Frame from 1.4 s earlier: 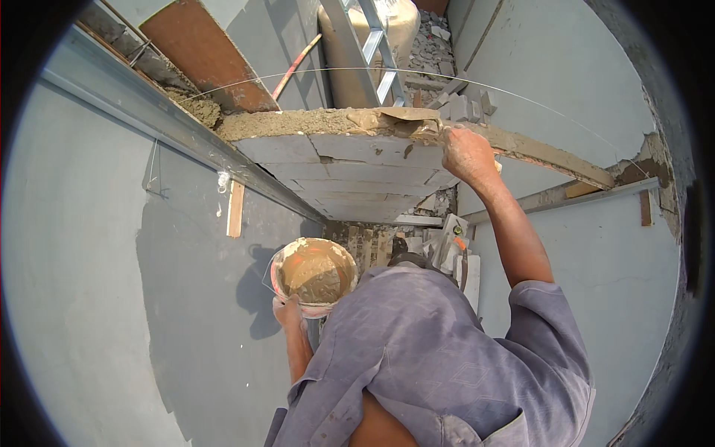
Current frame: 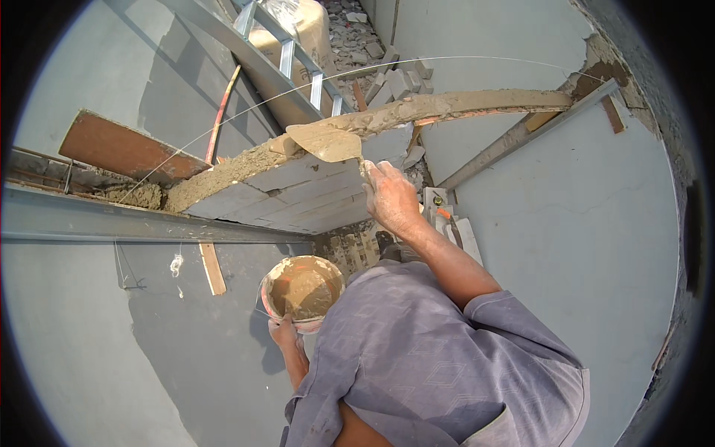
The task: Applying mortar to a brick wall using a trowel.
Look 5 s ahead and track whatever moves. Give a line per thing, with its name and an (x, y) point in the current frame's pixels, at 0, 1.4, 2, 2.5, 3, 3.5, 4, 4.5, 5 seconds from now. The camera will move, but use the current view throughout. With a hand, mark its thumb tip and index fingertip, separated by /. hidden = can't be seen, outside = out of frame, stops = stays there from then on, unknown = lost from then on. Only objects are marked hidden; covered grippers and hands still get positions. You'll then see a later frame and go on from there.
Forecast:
pink mortar bucket: (304, 293) (307, 290) (310, 303) (308, 306) (308, 296) (298, 282) (289, 258) (272, 234) (291, 282)
trowel with wooden handle: (337, 146) (421, 81) (289, 119) (346, 125) (376, 124) (326, 232) (320, 272) (294, 184) (277, 135)
left hand: (289, 317)/(281, 312) (292, 312)/(285, 307) (300, 325)/(292, 322) (298, 328)/(290, 325) (297, 319)/(288, 315) (279, 296)/(263, 282) (259, 273)/(250, 259) (250, 257)/(244, 255) (279, 306)/(272, 308)
right hand: (369, 188)/(370, 166) (458, 98)/(457, 93) (323, 120)/(337, 115) (375, 153)/(380, 142) (396, 164)/(400, 153) (364, 233)/(369, 227) (336, 264)/(343, 268) (327, 179)/(338, 191) (318, 148)/(326, 140)

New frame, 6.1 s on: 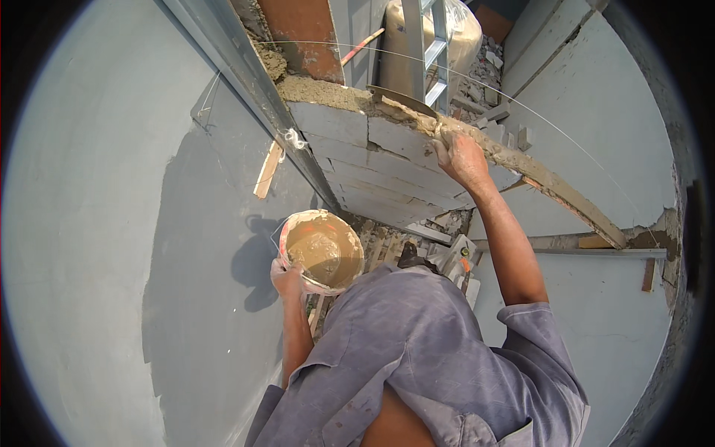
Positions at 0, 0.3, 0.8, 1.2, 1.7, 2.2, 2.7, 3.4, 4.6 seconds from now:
pink mortar bucket: (321, 251) (323, 235) (352, 215) (346, 208) (329, 198) (322, 267) (326, 255) (332, 256) (336, 250)
trowel with wooden handle: (417, 108) (393, 179) (373, 245) (389, 216) (389, 91) (387, 90) (376, 103) (402, 89) (401, 103)
left hand: (296, 264)/(290, 262) (295, 244)/(290, 241) (329, 203)/(324, 182) (319, 208)/(313, 206) (304, 210)/(298, 209) (301, 282)/(296, 279) (302, 271)/(297, 265) (307, 266)/(302, 259) (309, 260)/(304, 254)
right hand: (437, 143)/(446, 144) (428, 196)/(435, 192) (393, 247)/(400, 255) (420, 227)/(419, 238) (413, 113)/(420, 116) (409, 123)/(417, 120) (397, 139)/(407, 134) (413, 123)/(423, 122) (415, 136)/(416, 135)

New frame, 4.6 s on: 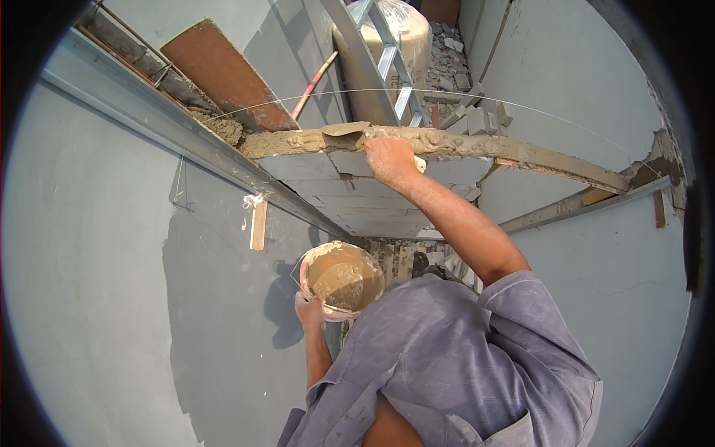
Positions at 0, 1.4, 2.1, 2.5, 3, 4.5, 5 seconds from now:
pink mortar bucket: (341, 280) (338, 289) (344, 273) (338, 277) (309, 319) (342, 274) (347, 279)
trowel with wooden handle: (355, 130) (378, 177) (486, 173) (433, 151) (366, 191) (474, 197) (489, 172)
left hand: (318, 295)/(313, 291) (316, 306)/(310, 301) (320, 285)/(317, 279) (314, 292)/(311, 285) (292, 334)/(287, 327) (319, 290)/(316, 283) (325, 291)/(322, 284)
right hand: (377, 157)/(379, 156) (395, 196)/(396, 208) (489, 212)/(489, 216) (421, 189)/(430, 183) (370, 220)/(377, 210) (476, 227)/(469, 239) (498, 183)/(499, 202)

